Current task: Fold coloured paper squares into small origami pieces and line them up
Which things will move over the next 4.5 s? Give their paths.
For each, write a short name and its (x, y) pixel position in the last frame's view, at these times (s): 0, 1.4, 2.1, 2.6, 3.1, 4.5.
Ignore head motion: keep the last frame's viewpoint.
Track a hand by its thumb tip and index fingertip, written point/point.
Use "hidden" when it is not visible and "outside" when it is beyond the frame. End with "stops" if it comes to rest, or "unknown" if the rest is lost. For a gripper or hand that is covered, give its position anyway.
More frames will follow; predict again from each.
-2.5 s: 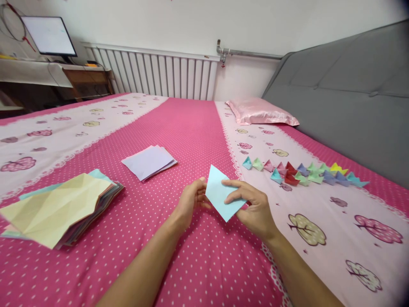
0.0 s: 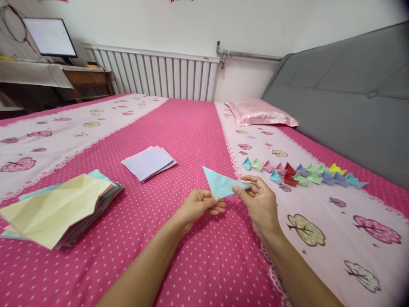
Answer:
light blue origami paper: (222, 183) (219, 178) (224, 193) (234, 209) (233, 202) (220, 197)
right hand: (235, 185)/(242, 178) (242, 182)/(242, 187) (240, 193)/(237, 179) (233, 199)/(229, 184) (232, 202)/(226, 182) (231, 200)/(217, 183)

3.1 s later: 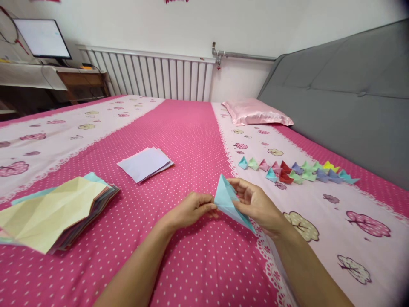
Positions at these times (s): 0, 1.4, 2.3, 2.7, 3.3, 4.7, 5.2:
light blue origami paper: (228, 201) (216, 197) (197, 244) (200, 245) (196, 243) (199, 252) (215, 205)
right hand: (227, 202)/(221, 182) (227, 200)/(212, 184) (207, 249)/(215, 225) (205, 252)/(200, 231) (194, 251)/(197, 223) (216, 271)/(203, 232) (234, 219)/(219, 204)

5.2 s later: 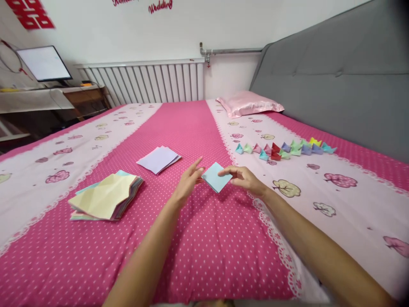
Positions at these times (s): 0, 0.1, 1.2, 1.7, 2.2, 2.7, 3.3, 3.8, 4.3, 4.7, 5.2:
light blue origami paper: (217, 177) (220, 173) (225, 178) (228, 178) (228, 178) (230, 177) (229, 175) (227, 174) (230, 182) (230, 183) (227, 181)
left hand: (204, 171)/(204, 160) (211, 167)/(213, 158) (218, 173)/(224, 169) (223, 177)/(229, 170) (229, 176)/(231, 172) (230, 177)/(227, 165) (226, 172)/(224, 162) (224, 171)/(224, 163) (228, 175)/(227, 167) (227, 175)/(226, 182) (224, 170)/(226, 181)
right hand: (231, 183)/(220, 176) (234, 179)/(223, 172) (237, 183)/(228, 173) (231, 177)/(230, 176) (230, 176)/(232, 178) (233, 173)/(239, 177) (234, 172)/(241, 174) (238, 168)/(240, 167) (231, 175)/(230, 170) (231, 175)/(231, 177) (231, 175)/(234, 178)

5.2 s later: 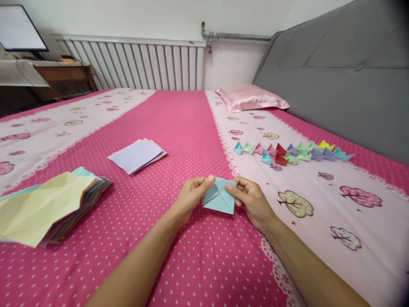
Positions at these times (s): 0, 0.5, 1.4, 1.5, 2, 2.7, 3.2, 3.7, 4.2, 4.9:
light blue origami paper: (220, 195) (218, 179) (226, 179) (228, 178) (225, 180) (225, 182) (225, 182) (225, 181) (225, 181) (222, 178)
left hand: (218, 180)/(219, 195) (221, 190)/(221, 188) (222, 185)/(222, 181) (222, 185)/(223, 179) (217, 185)/(218, 175) (218, 184)/(220, 176) (219, 185)/(220, 176) (217, 182)/(218, 177) stops
right hand: (227, 187)/(229, 190) (227, 185)/(227, 184) (236, 181)/(235, 179) (238, 182)/(236, 179) (238, 189)/(232, 175) (239, 183)/(233, 176) (238, 188)/(232, 175) (233, 193)/(228, 177) (233, 190)/(228, 178) (231, 192)/(227, 173)

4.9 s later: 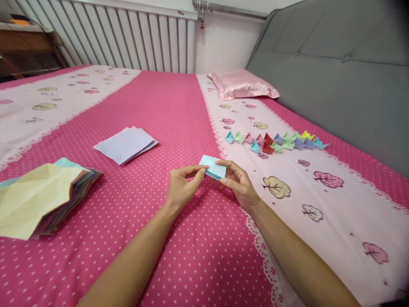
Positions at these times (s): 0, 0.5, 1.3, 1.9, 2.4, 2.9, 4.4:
light blue origami paper: (213, 167) (215, 169) (215, 172) (215, 175) (215, 174) (211, 185) (208, 184)
left hand: (206, 170)/(209, 166) (206, 176)/(211, 170) (210, 173)/(211, 168) (209, 170)/(207, 157) (209, 170)/(209, 163) (212, 173)/(212, 182) (207, 174)/(209, 181)
right hand: (221, 180)/(218, 163) (219, 177)/(217, 166) (218, 176)/(216, 173) (222, 172)/(231, 175) (226, 166)/(227, 163) (221, 171)/(220, 169) (212, 186)/(210, 176)

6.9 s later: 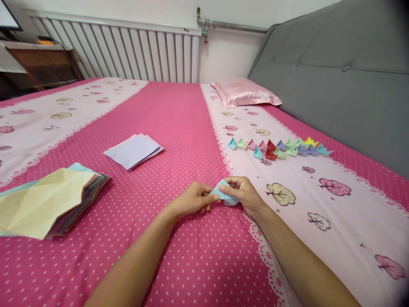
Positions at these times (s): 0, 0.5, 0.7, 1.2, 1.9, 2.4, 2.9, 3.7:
light blue origami paper: (224, 192) (226, 196) (227, 196) (229, 200) (231, 200) (219, 186) (219, 183) (221, 181)
left hand: (223, 196)/(217, 206) (215, 181)/(216, 198) (217, 183)/(214, 199) (223, 197)/(229, 192) (220, 193)/(227, 194) (210, 184)/(217, 182) (211, 182)/(216, 182) (218, 185)/(218, 182)
right hand: (220, 189)/(219, 187) (222, 179)/(227, 187) (222, 177)/(228, 187) (221, 182)/(223, 186) (220, 182)/(220, 188) (219, 184)/(220, 172) (220, 182)/(220, 174) (218, 184)/(220, 179)

